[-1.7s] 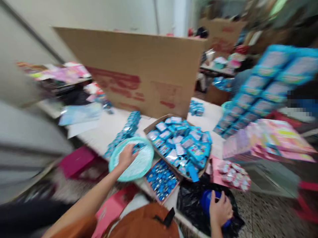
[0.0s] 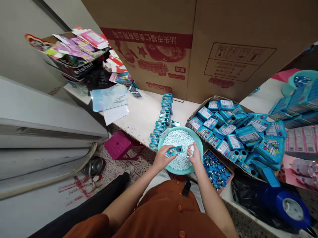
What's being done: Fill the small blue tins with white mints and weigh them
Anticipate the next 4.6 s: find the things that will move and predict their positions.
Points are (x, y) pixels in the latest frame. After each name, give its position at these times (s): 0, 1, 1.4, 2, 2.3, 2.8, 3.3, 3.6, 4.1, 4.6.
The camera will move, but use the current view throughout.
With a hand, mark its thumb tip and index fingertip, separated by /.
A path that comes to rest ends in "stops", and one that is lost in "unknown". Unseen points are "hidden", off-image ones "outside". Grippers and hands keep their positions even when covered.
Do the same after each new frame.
small blue mint tin: (174, 151) (182, 150) (182, 150) (180, 151) (183, 151) (178, 149) (170, 147) (166, 145) (168, 147) (171, 154)
left hand: (177, 156)/(175, 149) (182, 154)/(185, 147) (183, 157)/(186, 149) (183, 155)/(185, 146) (185, 155)/(187, 147) (181, 156)/(184, 149) (171, 153)/(172, 145) (167, 148)/(168, 145) (169, 151)/(170, 147) (171, 158)/(172, 152)

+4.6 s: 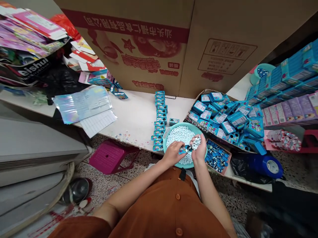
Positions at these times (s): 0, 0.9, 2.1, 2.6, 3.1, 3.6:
small blue mint tin: (184, 149) (186, 148) (183, 150) (182, 152) (181, 149) (180, 110)
left hand: (186, 153)/(185, 148) (188, 152)/(186, 145) (186, 149)/(182, 140) (185, 146)/(179, 139) (185, 147)/(180, 139) (181, 112)/(179, 104)
right hand: (203, 134)/(198, 137) (204, 134)/(196, 140) (203, 143)/(197, 146) (203, 143)/(197, 146) (202, 143)/(196, 146) (196, 143)/(193, 144)

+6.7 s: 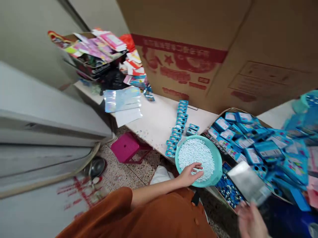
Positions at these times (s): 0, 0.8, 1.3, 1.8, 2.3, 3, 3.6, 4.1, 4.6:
small silver digital scale: (248, 183) (158, 135) (160, 135) stops
left hand: (202, 171)/(202, 164) (155, 130)/(156, 132) (154, 135)/(153, 136) (156, 139)/(154, 139) (153, 140)/(152, 140) (161, 156)/(161, 153) (162, 155)/(159, 147) (164, 159)/(164, 153) (167, 160)/(168, 160)
right hand: (236, 191)/(235, 192) (194, 166)/(195, 168) (198, 167)/(198, 170) (200, 167)/(200, 171) (200, 169)/(199, 172) (200, 170)/(198, 173) (202, 173)/(200, 176) stops

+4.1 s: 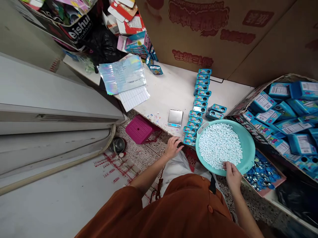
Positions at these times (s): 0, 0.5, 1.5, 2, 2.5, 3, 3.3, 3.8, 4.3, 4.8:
small blue mint tin: (189, 142) (190, 144) (173, 115) (173, 116) (173, 116) (175, 116) (206, 142) (220, 155) (221, 152) (219, 150)
left hand: (182, 146)/(182, 140) (186, 147)/(186, 147) (172, 120)/(173, 112) (167, 128)/(159, 116) (166, 125)/(159, 115) (175, 121)/(172, 115) (199, 147)/(205, 140) (217, 157)/(224, 151) (217, 156)/(224, 150) (218, 157)/(216, 146)
right hand: (228, 163)/(223, 164) (229, 164)/(224, 164) (229, 164)/(225, 164) (231, 162)/(226, 162) (230, 163)/(226, 163) (231, 163)/(226, 162) (234, 161)/(227, 159) (242, 170)/(233, 166) (244, 173)/(235, 169) (247, 173)/(237, 169)

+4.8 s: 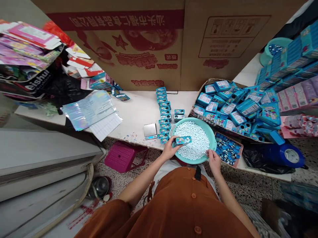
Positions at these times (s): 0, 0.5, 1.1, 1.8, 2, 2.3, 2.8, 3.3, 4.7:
small blue mint tin: (183, 140) (146, 136) (144, 128) (145, 129) (145, 129) (145, 129) (145, 127) (172, 130) (145, 127)
left hand: (183, 146)/(180, 139) (148, 139)/(143, 135) (143, 132)/(142, 127) (140, 140)/(134, 131) (139, 147)/(133, 138) (137, 149)/(132, 140) (145, 131)/(144, 126) (169, 133)/(173, 127) (145, 133)/(143, 126)
right hand: (210, 150)/(206, 152) (202, 148)/(200, 150) (187, 162)/(187, 163) (189, 155)/(188, 157) (187, 155)/(186, 157) (185, 155)/(184, 157) (185, 159)/(185, 160) (197, 158)/(193, 158) (183, 153)/(183, 155)

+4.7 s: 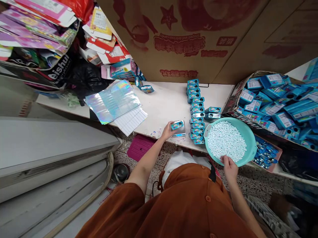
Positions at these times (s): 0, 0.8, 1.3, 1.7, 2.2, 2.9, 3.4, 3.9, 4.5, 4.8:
left hand: (177, 131)/(174, 123) (169, 136)/(164, 127) (176, 133)/(171, 124) (176, 134)/(171, 125) (173, 137)/(168, 129) (171, 137)/(166, 131) (170, 138)/(166, 131) (167, 138)/(162, 132) (164, 141)/(159, 135) (164, 140)/(159, 134)
right hand: (226, 157)/(221, 157) (221, 156)/(216, 157) (222, 157)/(217, 157) (217, 146)/(217, 144) (213, 141)/(211, 142) (212, 141)/(211, 143) (215, 139)/(214, 141) (182, 124)/(180, 125) (183, 122)/(183, 123) (184, 121)/(184, 122)

